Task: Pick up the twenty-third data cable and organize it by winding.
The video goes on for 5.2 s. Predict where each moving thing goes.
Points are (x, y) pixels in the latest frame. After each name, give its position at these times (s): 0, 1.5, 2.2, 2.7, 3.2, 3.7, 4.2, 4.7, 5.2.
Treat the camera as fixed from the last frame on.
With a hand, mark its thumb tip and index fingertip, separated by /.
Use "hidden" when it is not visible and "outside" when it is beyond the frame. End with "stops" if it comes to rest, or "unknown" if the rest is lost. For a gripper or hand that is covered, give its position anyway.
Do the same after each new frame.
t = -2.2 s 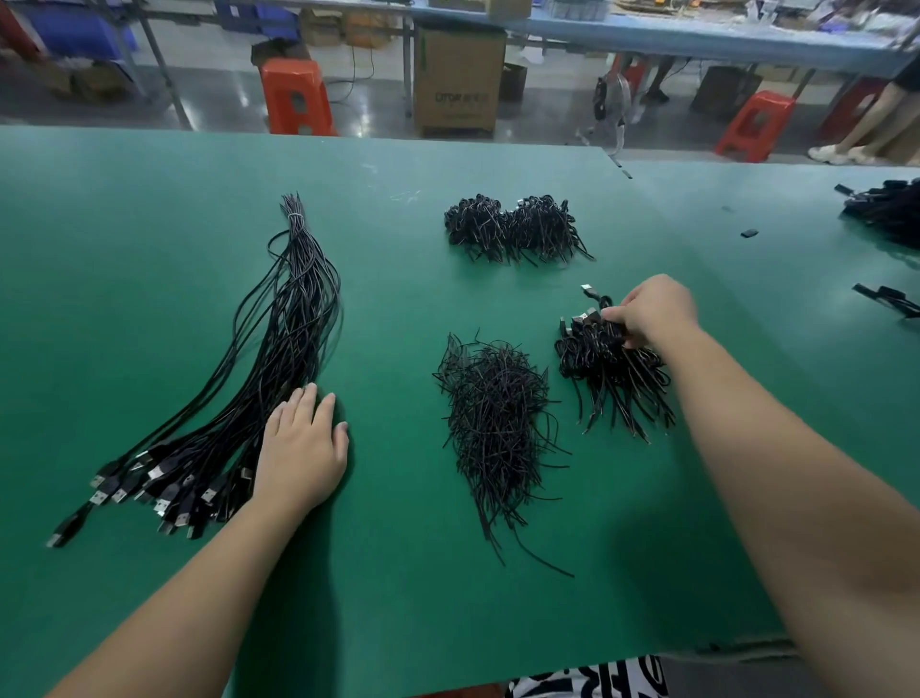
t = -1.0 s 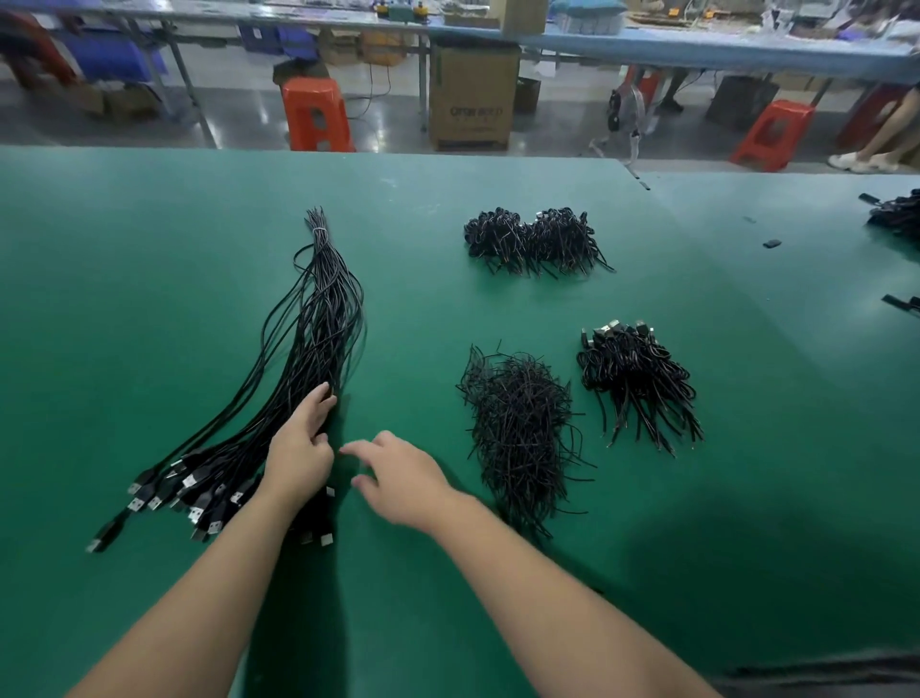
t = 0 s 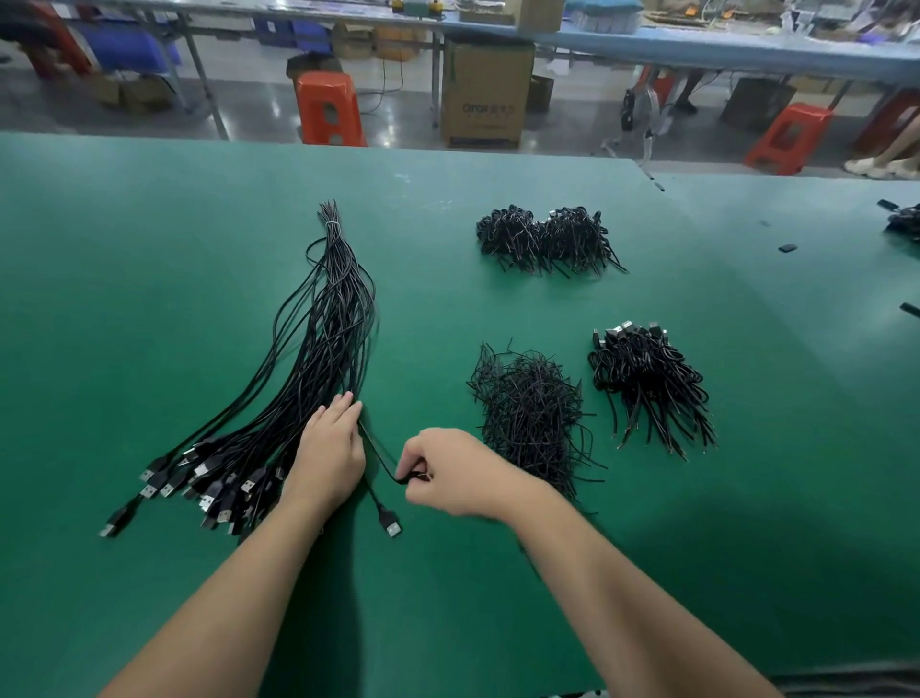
black USB cable: (385, 462) (457, 499) (465, 471) (470, 469) (447, 417) (415, 368) (433, 395) (421, 420) (424, 389)
left hand: (349, 425)/(353, 395) (480, 353)/(480, 374) (455, 318)/(483, 325) (387, 279)/(460, 288) (446, 394)/(431, 431) (388, 288)/(429, 308) (423, 391)/(416, 421) (424, 329)/(448, 367) (429, 383)/(444, 407)
right hand: (417, 480)/(398, 478) (500, 307)/(500, 300) (494, 278)/(489, 314) (417, 347)/(434, 393) (450, 356)/(461, 395) (425, 384)/(433, 427) (444, 385)/(453, 419) (431, 404)/(439, 436) (439, 383)/(442, 418)

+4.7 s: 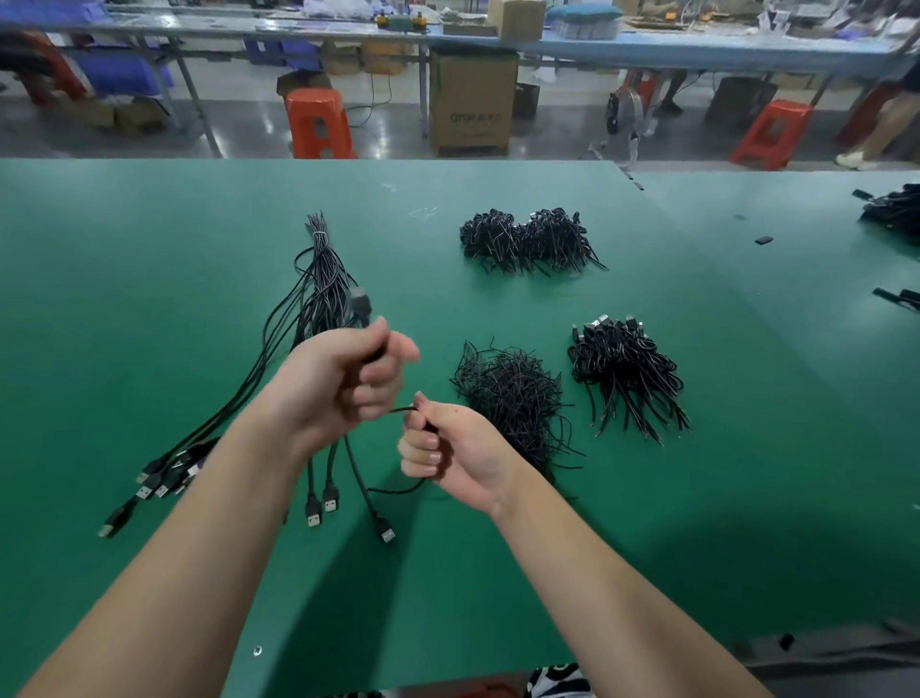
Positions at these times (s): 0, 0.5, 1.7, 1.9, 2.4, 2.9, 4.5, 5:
black USB cable: (394, 409) (398, 381) (387, 419) (388, 421) (407, 425) (430, 417) hidden hidden
left hand: (393, 323)/(415, 357) (403, 376)/(419, 398) (418, 379)/(426, 419) (425, 382)/(415, 428) (424, 379)/(424, 427) (412, 382)/(399, 420) (451, 420)/(457, 410) (458, 414)/(465, 421)
right hand: (406, 396)/(413, 424) (413, 375)/(415, 406) (372, 448)/(398, 442) (365, 447)/(384, 433) (367, 439)/(385, 427) (409, 430)/(417, 420) unknown

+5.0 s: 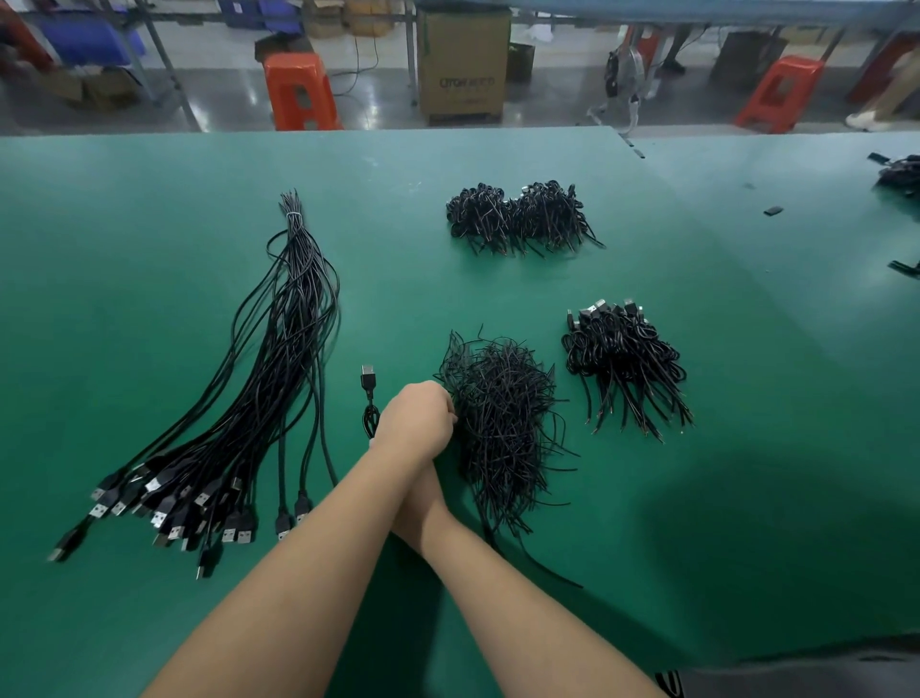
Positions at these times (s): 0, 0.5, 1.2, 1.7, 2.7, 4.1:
black USB cable: hidden (363, 386) (373, 427) (366, 430) (362, 457) (366, 473)
black twist tie: hidden hidden (393, 427) (381, 430) (373, 437) hidden
left hand: (443, 414)/(451, 421) (440, 404)/(442, 408) (359, 440)/(368, 448) (354, 441)/(351, 453) (349, 432)/(358, 445) (340, 447)/(344, 458)

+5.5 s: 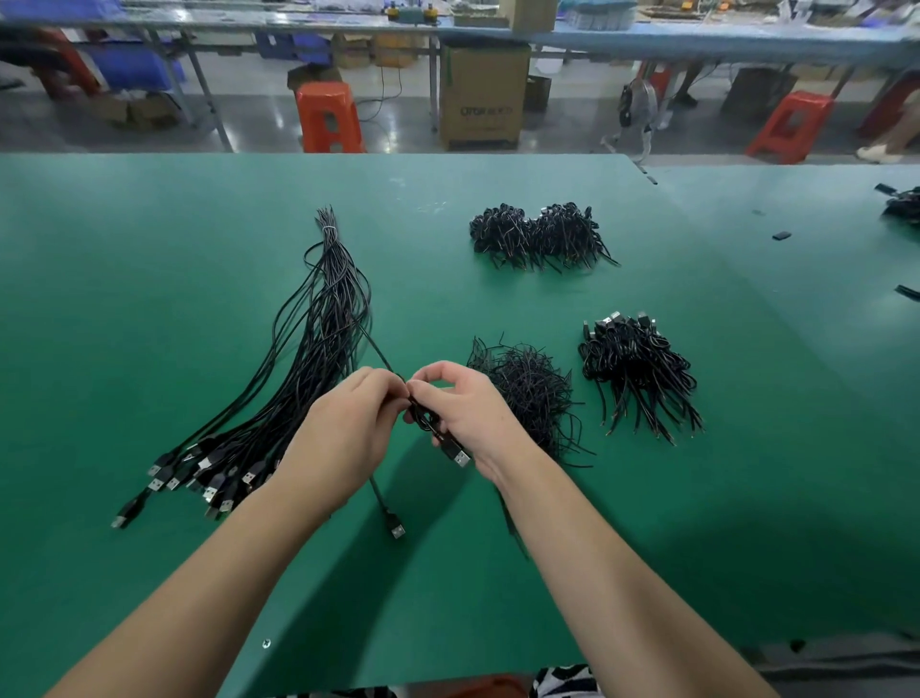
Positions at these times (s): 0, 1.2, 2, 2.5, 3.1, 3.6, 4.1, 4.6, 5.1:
black USB cable: (420, 410) (424, 405) (418, 395) (431, 415) (416, 405) (422, 401) (415, 398) (454, 378) (655, 310)
left hand: (399, 399)/(397, 400) (404, 399)/(405, 403) (391, 383)/(394, 391) (395, 407)/(410, 408) (387, 400)/(404, 394) (406, 392)/(390, 395) (408, 401)/(413, 404) (420, 387)/(416, 350) (372, 418)/(356, 394)
right hand: (410, 385)/(409, 389) (427, 378)/(420, 375) (421, 397)/(407, 377) (424, 375)/(409, 414) (418, 390)/(393, 401) (423, 404)/(405, 378) (415, 410)/(413, 391) (452, 379)/(453, 383) (650, 308)/(662, 317)

